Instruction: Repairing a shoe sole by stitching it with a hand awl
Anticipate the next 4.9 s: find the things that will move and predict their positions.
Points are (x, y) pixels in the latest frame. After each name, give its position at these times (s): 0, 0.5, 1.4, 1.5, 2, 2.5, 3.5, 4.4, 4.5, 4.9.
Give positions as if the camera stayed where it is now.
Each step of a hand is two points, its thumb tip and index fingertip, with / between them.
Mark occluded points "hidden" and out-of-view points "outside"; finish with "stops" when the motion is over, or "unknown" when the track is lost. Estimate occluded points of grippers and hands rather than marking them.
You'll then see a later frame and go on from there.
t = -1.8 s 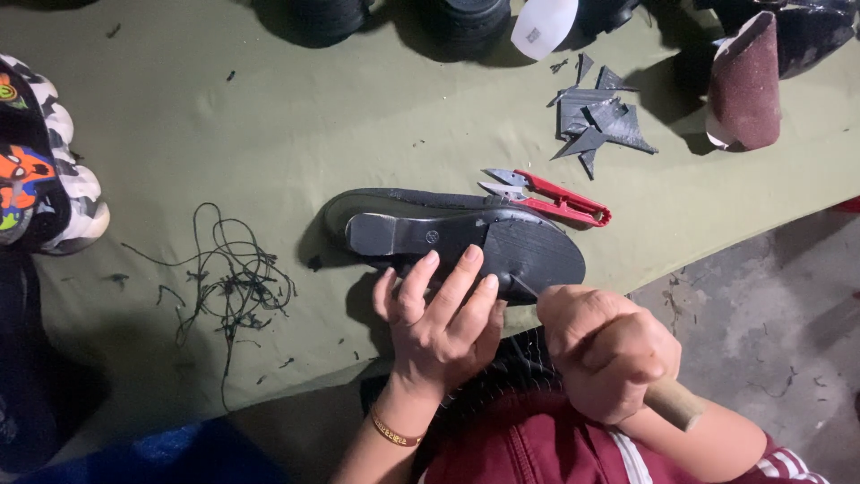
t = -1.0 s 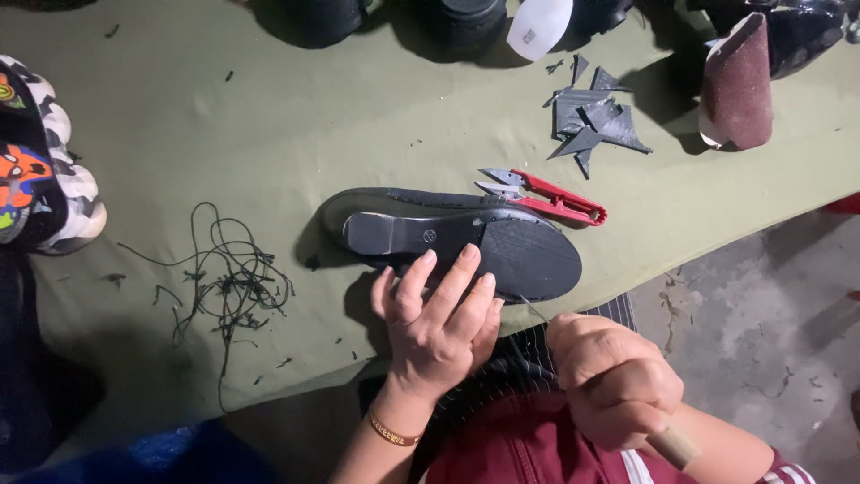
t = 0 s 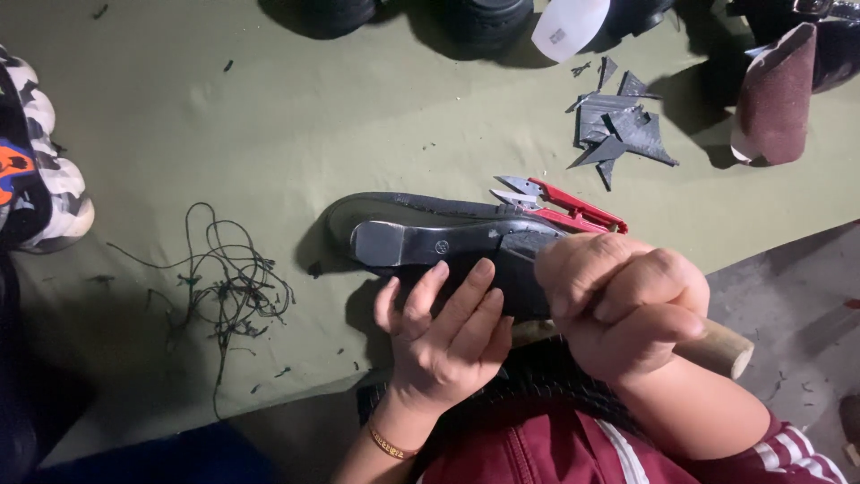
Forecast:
wooden-handled awl: (712, 348) (697, 336) (709, 393) (727, 363) (711, 323) (712, 355) (706, 430) (715, 482) (748, 465) (714, 370)
right hand: (695, 320)/(616, 310) (682, 307)/(609, 308) (694, 363)/(624, 355) (698, 340)/(632, 332) (690, 290)/(619, 299) (699, 308)/(624, 323) (694, 394)/(627, 381) (708, 457)/(634, 429) (738, 460)/(647, 419) (697, 348)/(619, 329)

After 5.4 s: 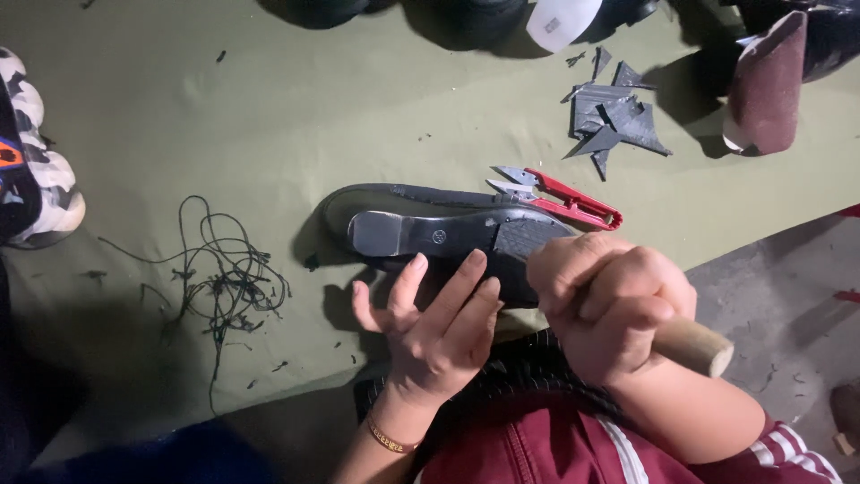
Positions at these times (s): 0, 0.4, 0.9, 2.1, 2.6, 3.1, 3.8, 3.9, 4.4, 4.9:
wooden-handled awl: (685, 344) (696, 392) (691, 420) (682, 436) (819, 398) (710, 343) (686, 337) (686, 332) (687, 372) (679, 438)
left hand: (490, 303)/(496, 289) (492, 307)/(495, 291) (497, 304)/(495, 289) (502, 296)/(500, 286) (505, 304)/(494, 284) (490, 297)/(487, 282) (479, 300)/(489, 285) (481, 296)/(488, 285) (471, 300)/(488, 284) (482, 294)/(487, 281)
right hand: (664, 309)/(599, 312) (676, 352)/(617, 352) (681, 385)/(614, 375) (659, 432)/(622, 414) (813, 412)/(827, 417) (691, 324)/(611, 311) (660, 316)/(592, 308) (659, 312)/(593, 305) (660, 330)/(604, 339) (662, 409)/(606, 387)

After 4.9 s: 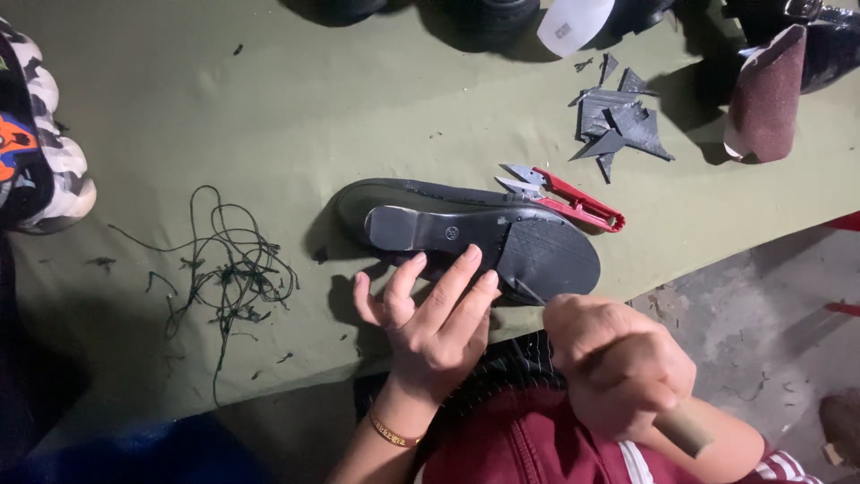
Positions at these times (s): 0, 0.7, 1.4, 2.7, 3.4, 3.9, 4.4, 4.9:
wooden-handled awl: (680, 425) (746, 384) (670, 340) (691, 331) (693, 443) (738, 339) outside (709, 150)
navy wedge mule with metal emblem: (469, 234) (467, 230) (467, 227) (471, 225) (474, 228) (520, 244) (492, 267) (477, 290)
left hand: (487, 289)/(492, 277) (483, 289)/(491, 275) (485, 281)/(493, 278) (487, 279)/(498, 267) (496, 279)/(502, 267) (554, 274)/(550, 232) (523, 307)/(477, 231) (505, 312)/(434, 238)
right hand: (665, 395)/(608, 379) (744, 378)/(646, 346) (658, 315)/(597, 310) (676, 312)/(608, 303) (685, 436)/(610, 398) (672, 334)/(697, 316) (805, 350)/(855, 317) (722, 188)/(702, 161)

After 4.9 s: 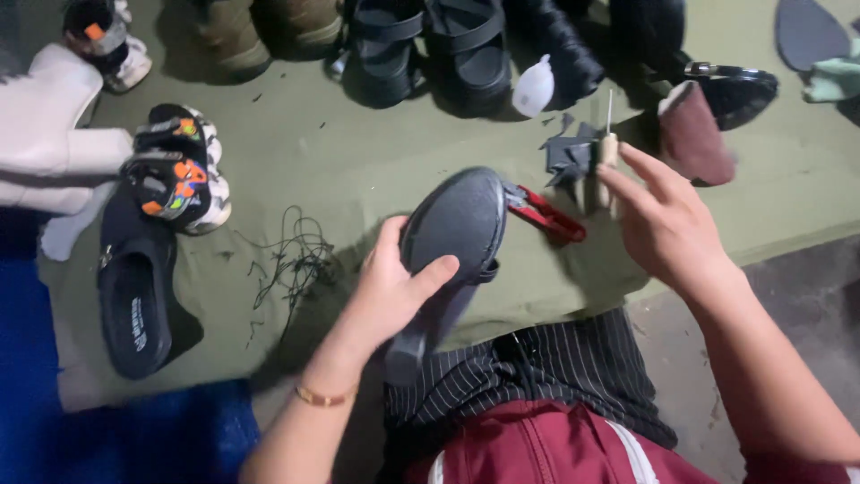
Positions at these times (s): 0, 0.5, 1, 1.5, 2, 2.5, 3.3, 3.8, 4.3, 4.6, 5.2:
wooden-handled awl: (607, 164) (631, 167) stops
navy wedge mule with metal emblem: (446, 255) (475, 298) (481, 317) (479, 297) (475, 298) (462, 311) (460, 309) (467, 310) (476, 314) (470, 318) (438, 287)
left hand: (454, 259)/(423, 225) (412, 318)/(430, 285) (436, 355)/(432, 305) (433, 374)/(421, 326) (408, 326)/(473, 317) (416, 393)/(450, 340) (444, 368)/(441, 310) (449, 368)/(449, 320) (461, 373)/(463, 348) (429, 346)/(448, 312) (422, 343)/(450, 306)
right hand: (633, 193)/(605, 172) (516, 312)/(511, 253) (530, 319)/(518, 262) (476, 388)/(510, 264) (476, 389)/(502, 270) (478, 407)/(494, 285) (503, 338)/(503, 313) (494, 345)/(495, 239) (516, 356)/(507, 256) (501, 373)/(513, 253) (486, 355)/(494, 252)

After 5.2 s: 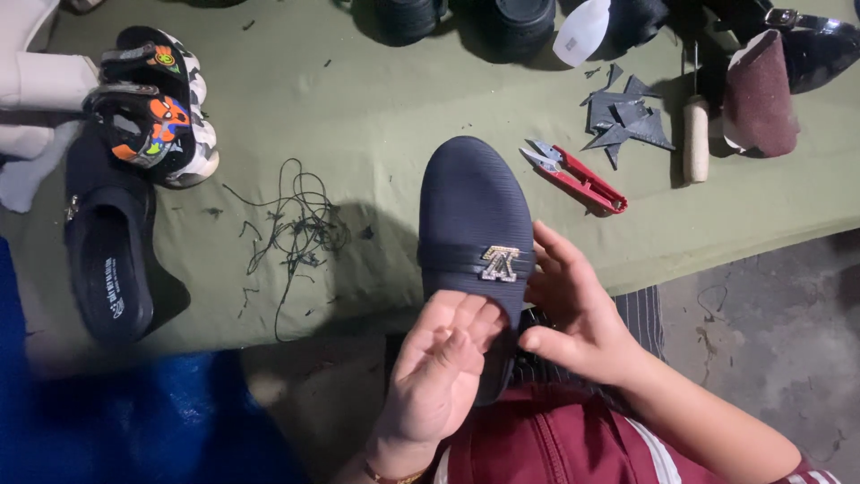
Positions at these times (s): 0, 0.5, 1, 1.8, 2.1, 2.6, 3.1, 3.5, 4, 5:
navy wedge mule with metal emblem: (476, 262) (495, 261) (560, 241) (559, 240) (523, 225) (518, 228) (496, 228) (478, 198) (480, 202) (175, 262)
left hand: (460, 328)/(489, 285) (472, 414)/(502, 333) (506, 391)/(485, 288) (531, 394)/(490, 316) (523, 376)/(472, 310) (507, 390)/(487, 318) (509, 360)/(469, 286) (485, 320)/(459, 258) (512, 315)/(487, 276) (220, 341)/(188, 333)
right hand: (531, 342)/(539, 223) (529, 299)/(532, 236) (568, 259)/(529, 240) (571, 243)/(547, 256) (619, 285)/(538, 229) (557, 299)/(536, 274) (535, 306)/(536, 259) (504, 294)/(506, 247) (573, 242)/(564, 229) (564, 249)/(559, 242)

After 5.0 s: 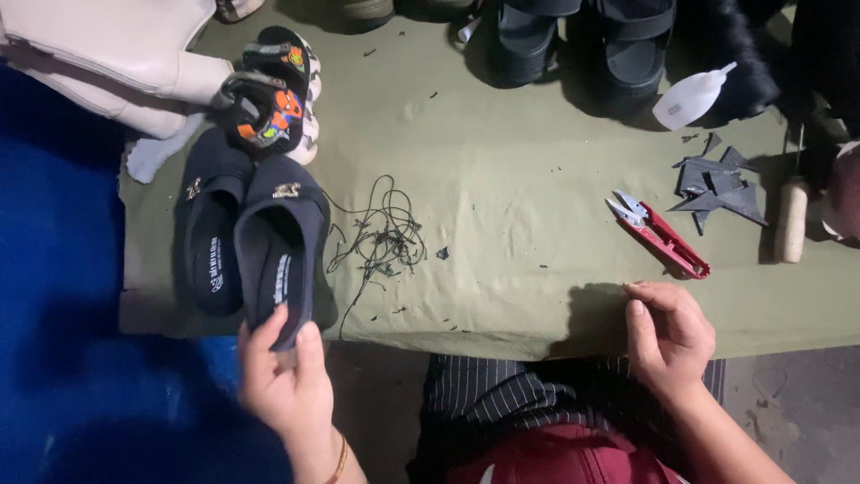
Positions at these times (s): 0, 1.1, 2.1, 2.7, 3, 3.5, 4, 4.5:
navy wedge mule with metal emblem: (281, 250) (281, 192) stops
red thread snips: (658, 235) (658, 235) (649, 230) (743, 167) (753, 183) stops
black strap sandal: (527, 34) (527, 34) (527, 34) (527, 34) (527, 34) outside (637, 83) (612, 216)
left hand: (306, 327)/(282, 315) (338, 278)/(317, 276) (616, 332)/(652, 316) (639, 299)/(629, 291) (627, 293)/(614, 278) (613, 291)/(605, 272) (591, 280)/(591, 264) (607, 265)/(551, 188)
right hand: (638, 302)/(633, 294) (641, 307)/(636, 297) (686, 240)/(698, 216) (733, 173)/(749, 147) (519, 111)/(526, 70) (502, 87)/(514, 8) (773, 171)/(760, 118) (667, 363)/(684, 296)

